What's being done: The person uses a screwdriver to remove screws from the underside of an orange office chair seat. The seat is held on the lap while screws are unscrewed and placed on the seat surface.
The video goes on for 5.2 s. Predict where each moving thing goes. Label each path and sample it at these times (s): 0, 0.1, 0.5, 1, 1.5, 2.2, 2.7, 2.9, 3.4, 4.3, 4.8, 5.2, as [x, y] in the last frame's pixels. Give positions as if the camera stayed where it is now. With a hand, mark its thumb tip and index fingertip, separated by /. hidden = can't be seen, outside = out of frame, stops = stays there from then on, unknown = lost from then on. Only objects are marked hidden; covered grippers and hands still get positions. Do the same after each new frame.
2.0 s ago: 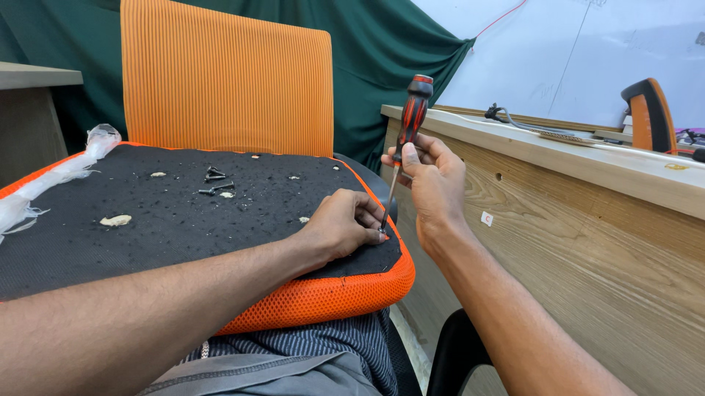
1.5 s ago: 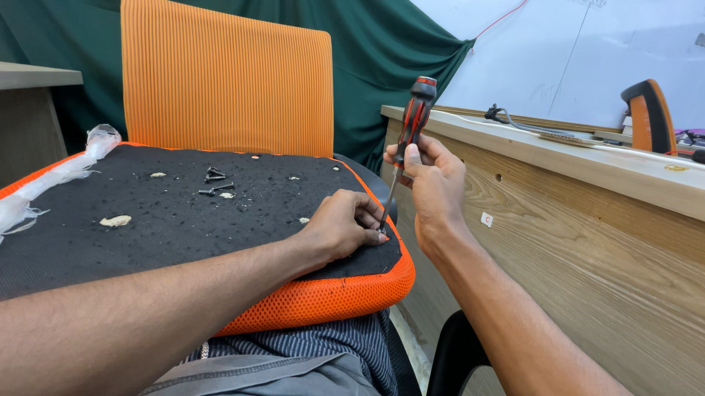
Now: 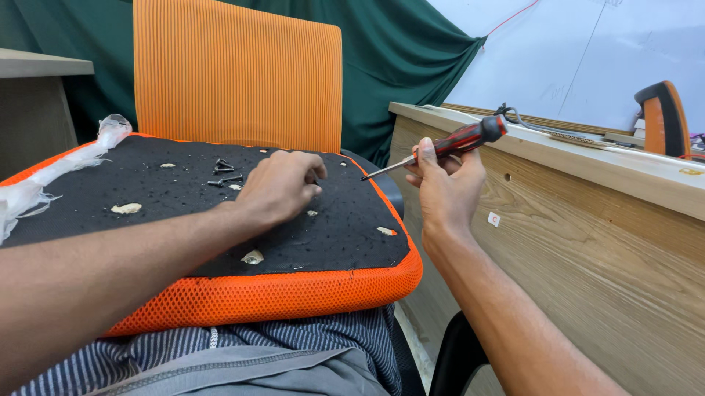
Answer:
red and black screwdriver: [438, 150] [423, 152] [401, 156] [344, 172] [330, 171] [315, 165] [321, 163] [320, 165] [296, 154] [257, 152] [274, 157] [280, 157]
left hand: [316, 188]/[318, 178] [286, 181]/[291, 178] [282, 177]/[283, 168] [228, 256]/[252, 246] [231, 262]/[255, 260] [231, 258]/[252, 256] [230, 258]/[252, 257] [230, 257]/[250, 257] [245, 228]/[267, 220] [262, 216]/[263, 217] [261, 211]/[271, 211] [262, 219]/[275, 213]
right hand: [427, 143]/[435, 143] [412, 143]/[418, 145] [398, 138]/[397, 148] [335, 163]/[339, 165] [314, 167]/[324, 168] [292, 165]/[307, 160] [298, 162]/[315, 161] [298, 163]/[314, 162] [276, 154]/[286, 155] [262, 147]/[251, 142] [283, 141]/[265, 137] [276, 152]/[265, 144]

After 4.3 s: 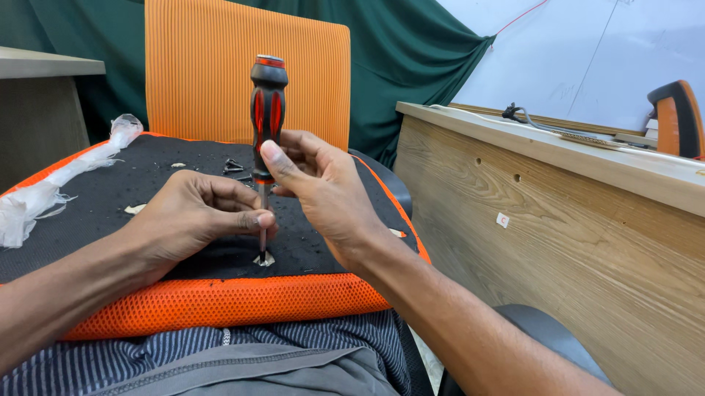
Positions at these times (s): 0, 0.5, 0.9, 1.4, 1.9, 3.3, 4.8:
red and black screwdriver: [266, 154] [282, 158] [288, 158] [282, 156] [284, 152] [281, 148] [282, 155]
left hand: [270, 217]/[270, 218] [269, 213]/[279, 212] [270, 221]/[283, 214] [271, 223]/[277, 220] [274, 233]/[273, 227] [267, 225]/[275, 223] [268, 225]/[281, 223]
right hand: [271, 149]/[260, 143] [291, 143]/[274, 139] [284, 153]/[273, 145] [280, 154]/[271, 157] [275, 151]/[269, 145] [274, 153]/[270, 139] [271, 164]/[270, 144]

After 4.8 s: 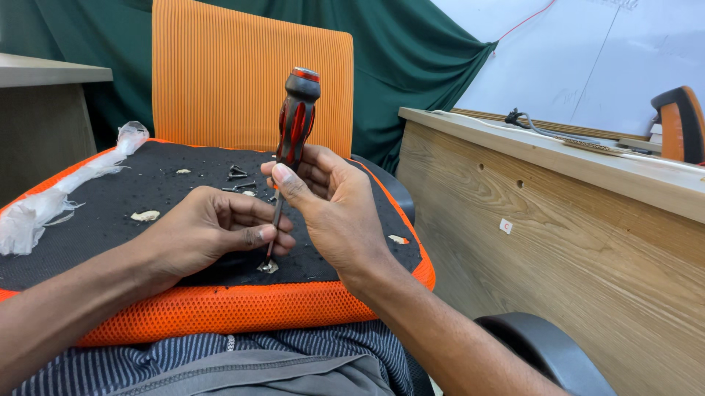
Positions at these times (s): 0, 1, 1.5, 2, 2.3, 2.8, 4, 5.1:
left hand: [273, 229]/[286, 226] [279, 204]/[295, 213] [276, 209]/[290, 207] [279, 215]/[279, 207] [271, 198]/[289, 199] [271, 199]/[287, 203] [273, 213]/[289, 213] [274, 211]/[290, 211]

